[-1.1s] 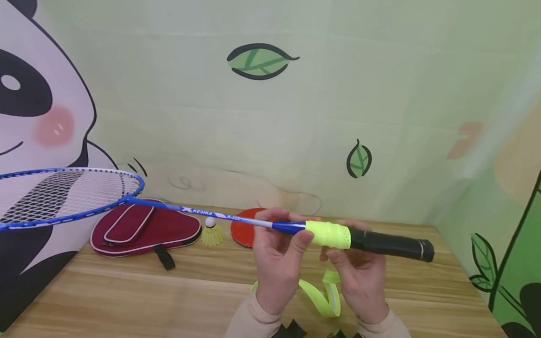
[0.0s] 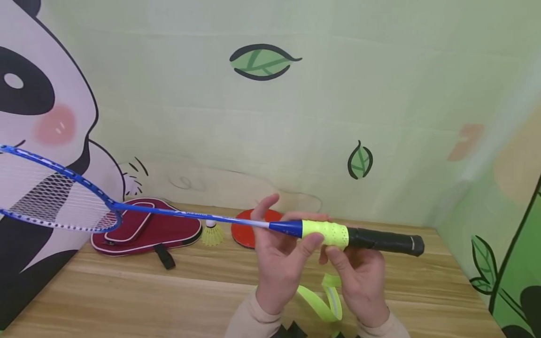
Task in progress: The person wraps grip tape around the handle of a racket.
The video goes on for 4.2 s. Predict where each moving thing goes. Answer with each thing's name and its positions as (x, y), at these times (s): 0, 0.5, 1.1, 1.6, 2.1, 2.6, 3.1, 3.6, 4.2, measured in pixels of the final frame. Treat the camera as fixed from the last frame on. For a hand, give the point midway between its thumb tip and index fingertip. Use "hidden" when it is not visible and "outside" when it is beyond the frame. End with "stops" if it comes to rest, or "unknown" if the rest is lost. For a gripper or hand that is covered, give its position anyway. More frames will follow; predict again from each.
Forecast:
blue badminton racket: (196, 215) (199, 212) (197, 211) (202, 213) (201, 215) (204, 209) stops
left hand: (295, 210) (297, 215) stops
right hand: (319, 234) (321, 236) (322, 228) (325, 229) (328, 224) (329, 231) (331, 229) (325, 230) (328, 236)

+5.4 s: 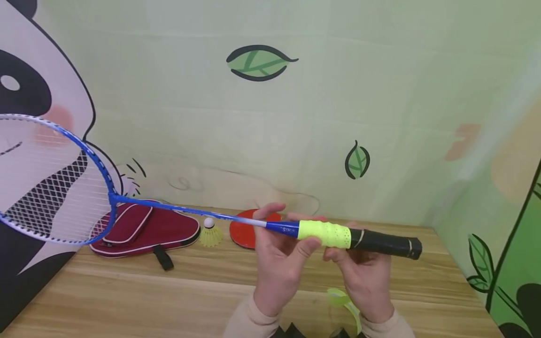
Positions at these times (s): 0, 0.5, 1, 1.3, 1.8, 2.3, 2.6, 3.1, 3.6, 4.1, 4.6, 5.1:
blue badminton racket: (194, 212) (202, 205) (215, 222) (199, 225) (173, 250) (175, 242) (174, 240) (174, 234) (171, 238) (175, 237) (187, 214) (178, 222)
neon yellow grip tape: (325, 235) (330, 242) (339, 240) (326, 235) (318, 227) stops
left hand: (298, 217) (300, 219) (323, 224) (317, 225) (308, 222) (308, 222) (308, 222) (308, 221) (304, 219) (306, 222) (304, 214) (302, 218)
right hand: (322, 231) (327, 241) (342, 238) (328, 233) (323, 224) (329, 221) (342, 218) (339, 222) (328, 225) (324, 228) (325, 231) (319, 230)

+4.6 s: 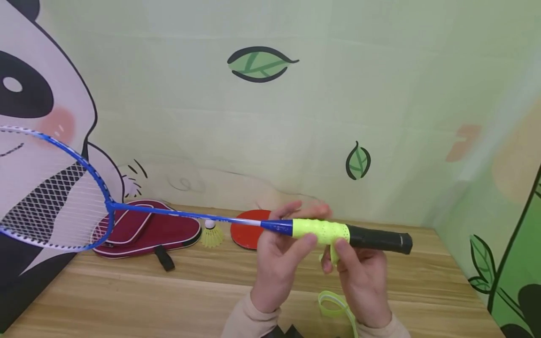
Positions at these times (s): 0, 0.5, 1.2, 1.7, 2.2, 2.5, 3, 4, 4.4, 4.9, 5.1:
blue badminton racket: (188, 215) (179, 223) (186, 209) (196, 205) (196, 207) (193, 210) (196, 205) (195, 199) (200, 201) (197, 201) (191, 203)

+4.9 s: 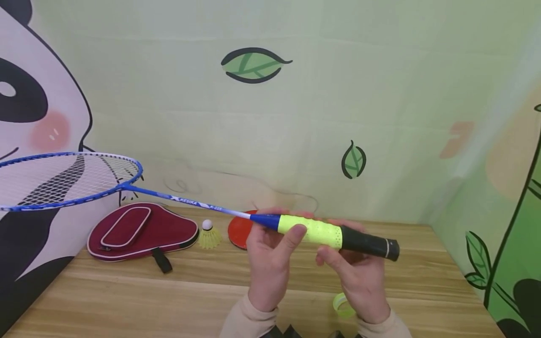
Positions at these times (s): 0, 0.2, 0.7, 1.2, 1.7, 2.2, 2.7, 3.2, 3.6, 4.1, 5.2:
blue badminton racket: (191, 202) (185, 204) (186, 205) (181, 207) (181, 207) (181, 214) (178, 211) (182, 206) (182, 210) stops
right hand: (316, 231) (315, 233) (318, 229) (317, 228) (316, 231) (321, 223) (324, 221) (324, 229) (323, 227) (322, 229) (326, 226)

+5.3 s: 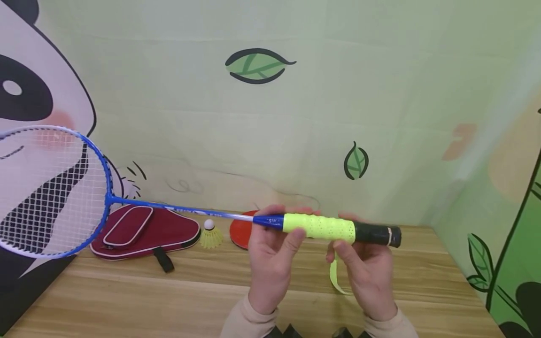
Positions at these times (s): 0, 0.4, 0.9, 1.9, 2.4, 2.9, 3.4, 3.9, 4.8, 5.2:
blue badminton racket: (184, 210) (190, 206) (186, 207) (181, 208) (182, 208) (183, 206) (178, 208) (186, 205) (191, 197) (186, 202)
left hand: (292, 214) (289, 214) (287, 212) (282, 210) (282, 209) (287, 211) (283, 210) (286, 211) (286, 214) (281, 212)
right hand: (328, 224) (327, 228) (325, 232) (323, 228) (323, 229) (331, 226) (327, 228) (331, 228) (331, 239) (328, 229)

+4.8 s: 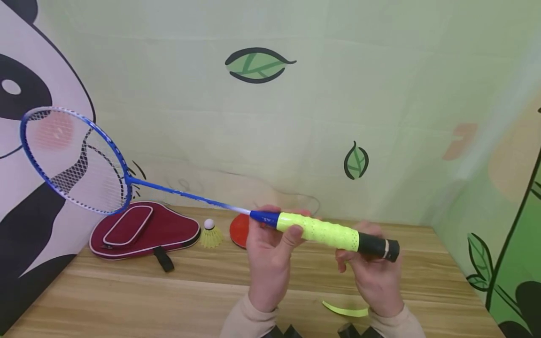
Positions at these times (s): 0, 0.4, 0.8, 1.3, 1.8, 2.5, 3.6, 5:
blue badminton racket: (191, 196) (186, 201) (186, 202) (179, 210) (178, 210) (185, 205) (183, 205) (179, 207)
right hand: (331, 238) (328, 229) (329, 231) (331, 229) (335, 223) (333, 236) (336, 226) (332, 226)

